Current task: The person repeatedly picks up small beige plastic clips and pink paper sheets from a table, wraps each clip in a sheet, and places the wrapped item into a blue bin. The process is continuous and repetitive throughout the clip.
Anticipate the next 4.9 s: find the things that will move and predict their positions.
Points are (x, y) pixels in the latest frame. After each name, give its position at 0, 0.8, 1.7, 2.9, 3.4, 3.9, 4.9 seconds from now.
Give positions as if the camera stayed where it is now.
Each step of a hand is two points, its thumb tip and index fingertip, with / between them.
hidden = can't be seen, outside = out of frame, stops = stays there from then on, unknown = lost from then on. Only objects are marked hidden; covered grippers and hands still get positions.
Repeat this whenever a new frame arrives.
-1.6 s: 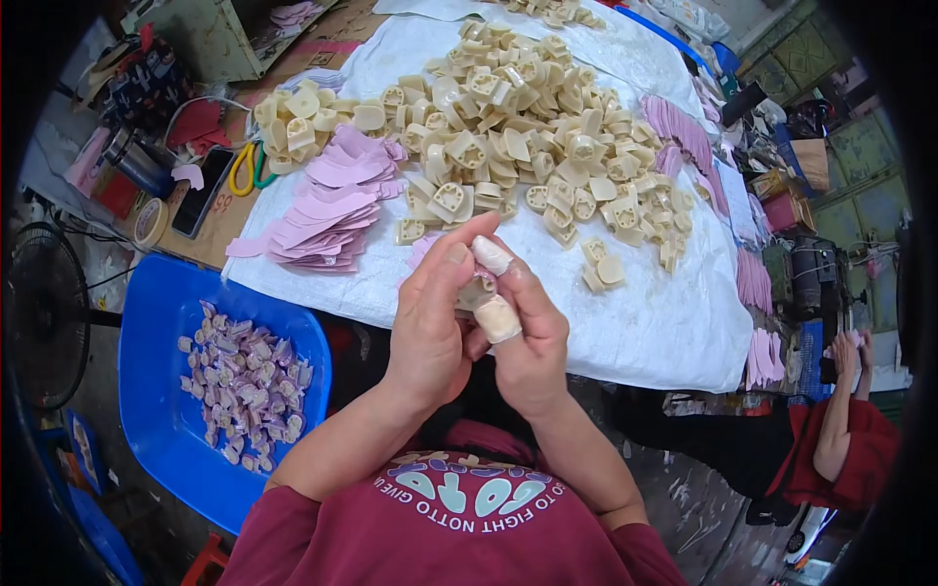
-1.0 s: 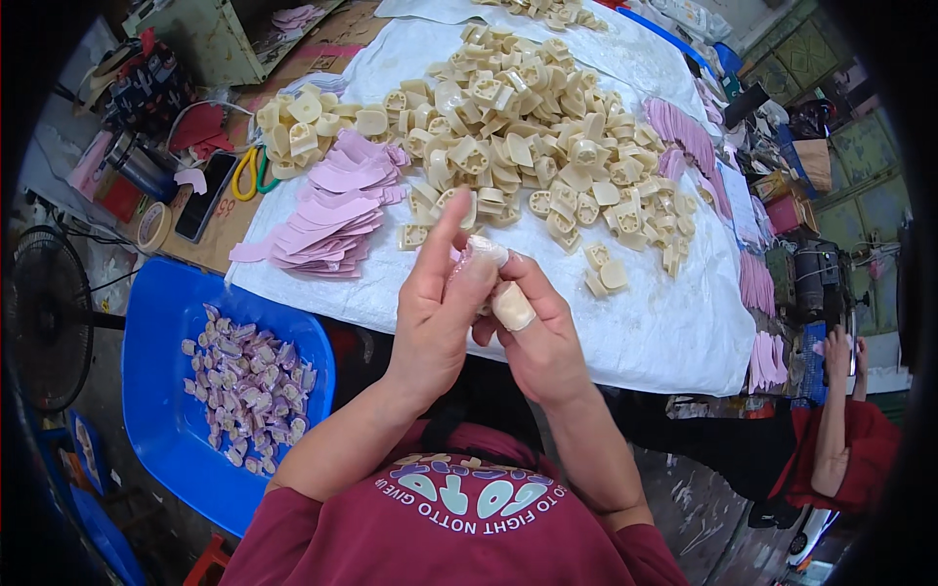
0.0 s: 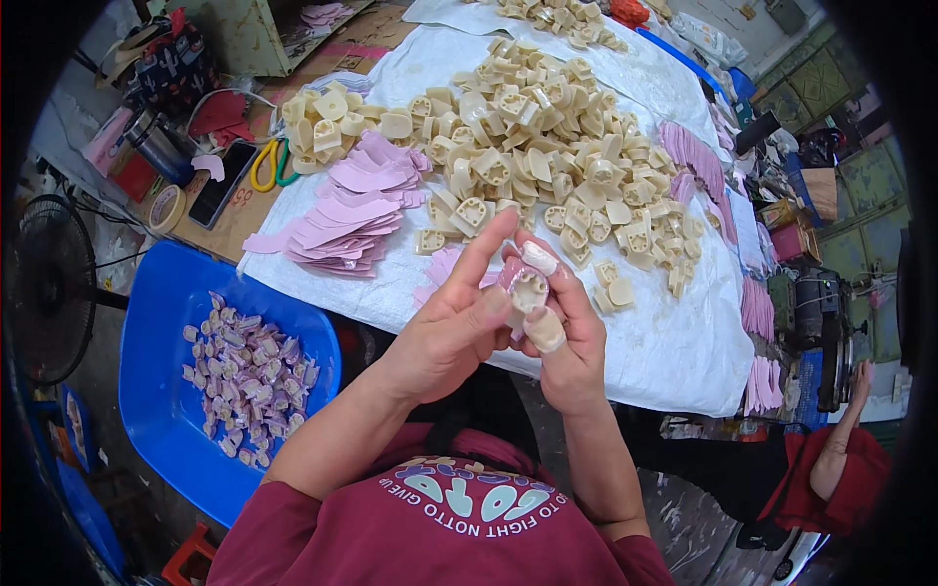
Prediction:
beige plastic clip wrapped in pink sheet: (525, 289) (512, 331) (522, 307) (478, 394) (485, 398) hidden hidden
left hand: (510, 290)/(503, 217) (476, 331)/(542, 289) (525, 327)/(505, 288) (464, 412)/(469, 379) (485, 378)/(531, 316) (312, 240)/(313, 209) (407, 307)/(413, 287)
right hand: (534, 312)/(533, 245) (528, 309)/(512, 292) (559, 277)/(530, 267) (504, 413)/(510, 367) (489, 381)/(465, 392) (468, 333)/(450, 339) (487, 299)/(494, 289)

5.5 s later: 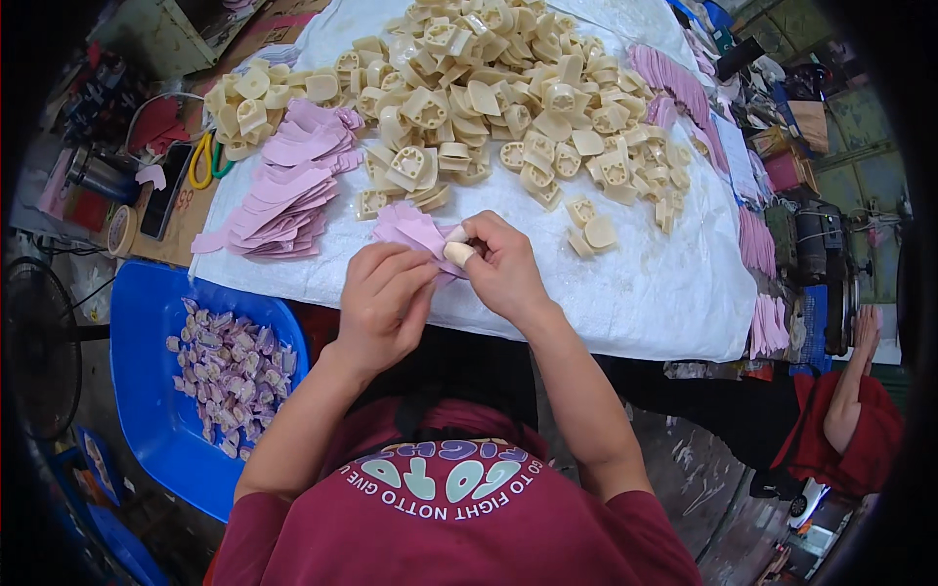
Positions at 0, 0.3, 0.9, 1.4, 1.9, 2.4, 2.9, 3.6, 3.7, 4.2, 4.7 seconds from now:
beige plastic clip: hidden hidden (596, 237) (493, 193) (486, 218) (428, 280) (469, 289) (477, 274) (472, 277) (465, 318) (472, 307)
pink paper sheet: (435, 256) (414, 261) (465, 206) (493, 145) (485, 156) (424, 201) (429, 246) (457, 257) (455, 260) (443, 325) (452, 307)
beige plastic clip: hidden hidden hidden (579, 221) (575, 255) stops
left hand: (424, 285)/(433, 269) (424, 299)/(426, 264) (415, 180)/(444, 165) (477, 135)/(506, 168) (456, 148)/(485, 140) (396, 176)/(424, 163) (402, 225)/(456, 205) (440, 260)/(467, 255) (444, 269)/(469, 264) (451, 313)/(456, 312) (455, 301)/(459, 295)
right hand: (456, 247)/(456, 240) (594, 226)/(595, 219) (595, 259)/(606, 230) (574, 241)/(582, 205) (482, 244)/(486, 230) (428, 298)/(437, 250) (489, 297)/(500, 274) (499, 295)/(504, 277) (494, 291)/(495, 276) (484, 327)/(486, 313) (466, 323)/(486, 314)

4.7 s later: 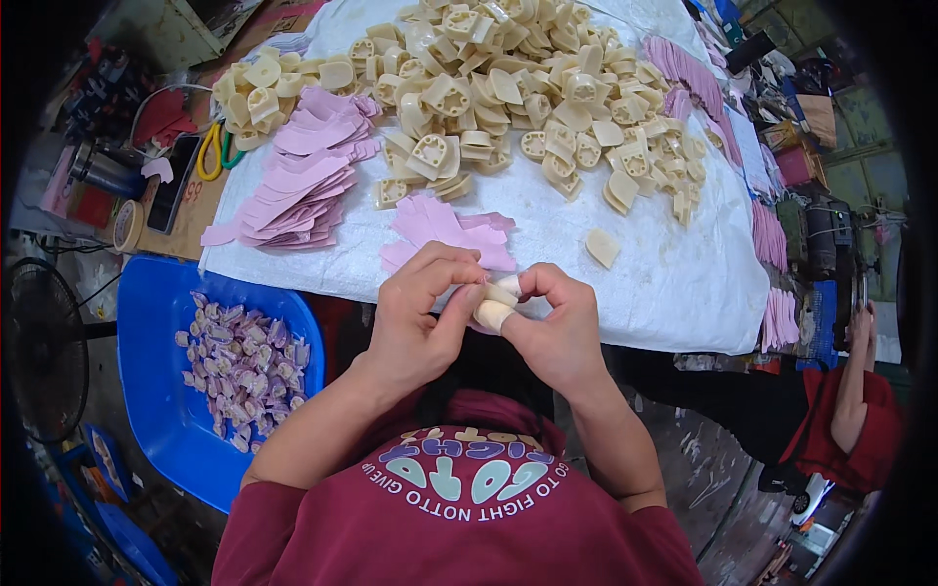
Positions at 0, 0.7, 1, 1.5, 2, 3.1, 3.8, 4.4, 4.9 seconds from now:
beige plastic clip: (497, 297) (481, 321) (491, 315) (490, 288) (495, 306) (474, 292) (473, 280) (482, 289) (504, 306)
pink paper sheet: (476, 297) (516, 302) (514, 310) (499, 292) (493, 325) (479, 274) (456, 274) (494, 294) (501, 310)
left hand: (480, 291)/(484, 285) (474, 347)/(469, 330) (469, 335)/(483, 327) (480, 300)/(484, 291) (496, 311)/(486, 301) (450, 250)/(462, 212) (449, 253)/(454, 211) (488, 327)/(466, 201) (482, 326)/(496, 273)
right hand: (490, 314)/(510, 304) (524, 319)/(509, 279) (535, 320)/(517, 298) (527, 308)/(508, 280) (508, 316)/(505, 295) (497, 275)/(473, 236) (468, 304)/(461, 240) (535, 255)/(509, 225) (526, 295)/(512, 281)

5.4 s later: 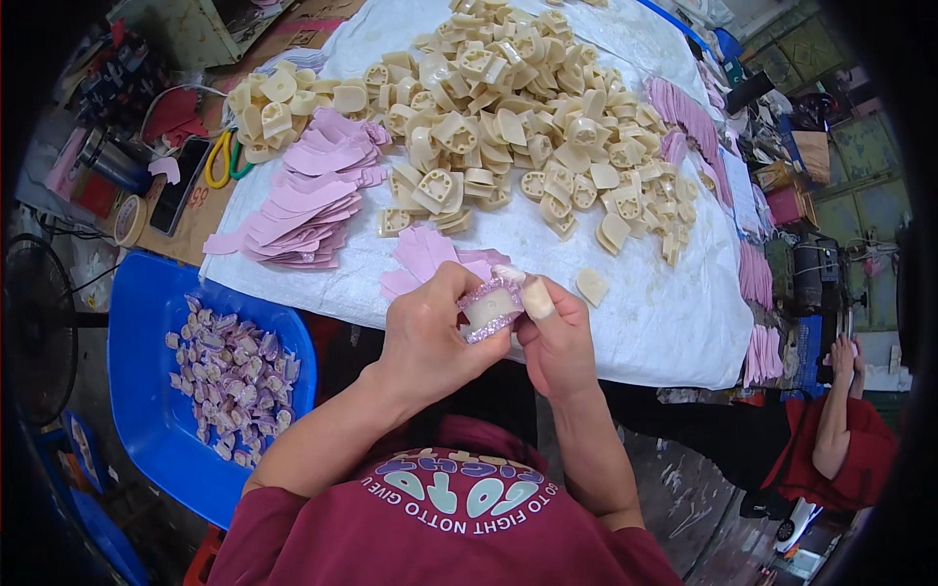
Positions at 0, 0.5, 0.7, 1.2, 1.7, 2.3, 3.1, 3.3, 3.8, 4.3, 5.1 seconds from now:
beige plastic clip: (490, 308) (475, 309) (460, 312) hidden hidden hidden hidden hidden hidden hidden hidden
pink paper sheet: (490, 303) (474, 301) (461, 304) hidden hidden hidden hidden hidden hidden hidden hidden
beige plastic clip: (592, 286) (592, 286) (592, 286) (592, 286) (579, 288) (565, 290) (477, 314) (479, 315) (482, 298) (478, 314) (477, 307)
pink paper sheet: hidden hidden hidden (441, 264) (441, 265) (446, 257) (448, 277) (447, 277) (455, 283) (453, 328) (452, 306)
left hand: (498, 327)/(473, 292) (486, 324)/(462, 292) (462, 330)/(442, 300) (288, 334)/(256, 303) (455, 312)/(441, 274) (409, 245)/(431, 230) (423, 264)/(460, 246) (425, 266)/(465, 250) (438, 285)/(461, 276) (456, 311)/(463, 303) (462, 298)/(463, 297)
right hand: (523, 288)/(500, 276) (490, 304)/(482, 278) (453, 317)/(452, 285) (466, 284)/(466, 250) (548, 284)/(555, 269) (567, 308)/(579, 284) (495, 324)/(505, 315) (494, 325)/(503, 311) (505, 317)/(507, 302) (505, 333)/(498, 318) (469, 326)/(480, 312)

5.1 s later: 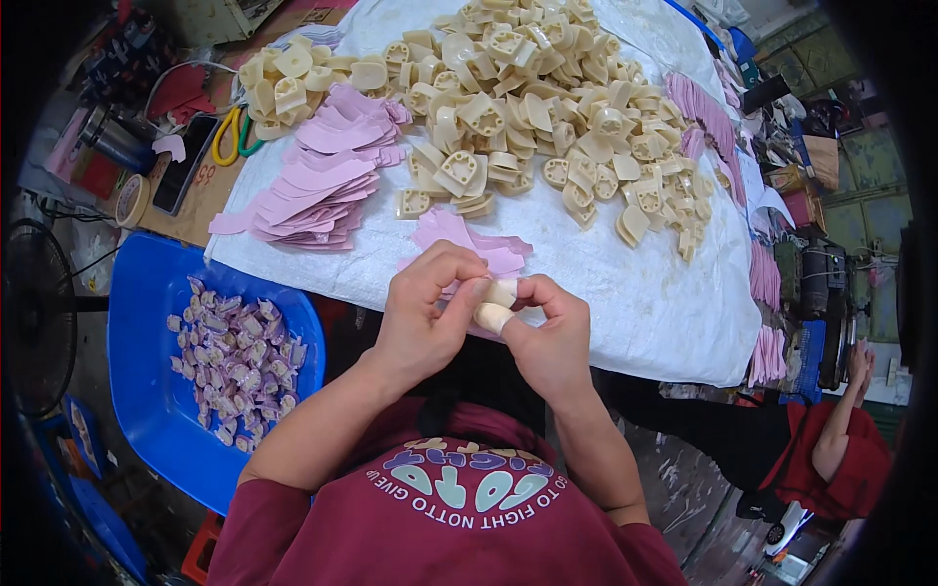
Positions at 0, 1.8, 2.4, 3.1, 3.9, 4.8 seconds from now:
beige plastic clip: (497, 294) (499, 300) (499, 301) (478, 281) (486, 276) (505, 325)
pink paper sheet: (472, 293) (509, 313) (493, 298) (466, 293) (485, 275) (505, 332)
left hand: (483, 284)/(484, 283) (492, 313)/(492, 300) (486, 308)/(484, 302) (467, 266)/(481, 232) (479, 250)/(473, 206) (478, 330)/(540, 269)
right hand: (488, 313)/(499, 299) (522, 318)/(506, 297) (510, 314)/(514, 303) (514, 298)/(523, 252) (479, 299)/(472, 247) (525, 301)/(502, 292)

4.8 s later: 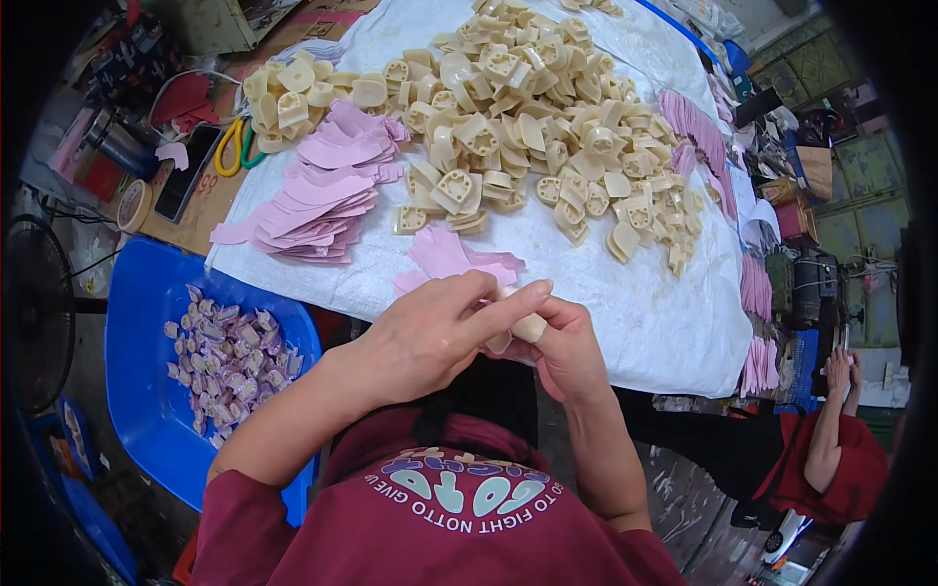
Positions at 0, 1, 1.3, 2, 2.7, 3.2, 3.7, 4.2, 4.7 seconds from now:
beige plastic clip: (498, 337) (490, 308) (494, 309) (421, 361) hidden hidden hidden hidden hidden
pink paper sheet: (498, 344) (490, 301) (489, 300) hidden hidden hidden hidden hidden hidden
pink paper sheet: hidden hidden hidden hidden (453, 271) (458, 274) (463, 244) (469, 250) (456, 266)
beige plastic clip: hidden hidden hidden hidden hidden hidden (559, 243) (481, 316) (500, 305)
left hand: (473, 343)/(533, 284) (506, 317)/(474, 293) (487, 320)/(472, 291) (406, 324)/(432, 333) (446, 316)/(450, 291) (446, 274)/(460, 266) (432, 235)/(459, 225) (450, 236)/(472, 226) (428, 247)/(459, 233)
right hand: (519, 315)/(496, 306) (519, 289)/(496, 271) (515, 303)/(499, 277) (423, 352)/(411, 370) (490, 274)/(488, 264) (531, 272)/(543, 244) (557, 264)/(575, 235) (471, 322)/(493, 285) (503, 319)/(516, 291)

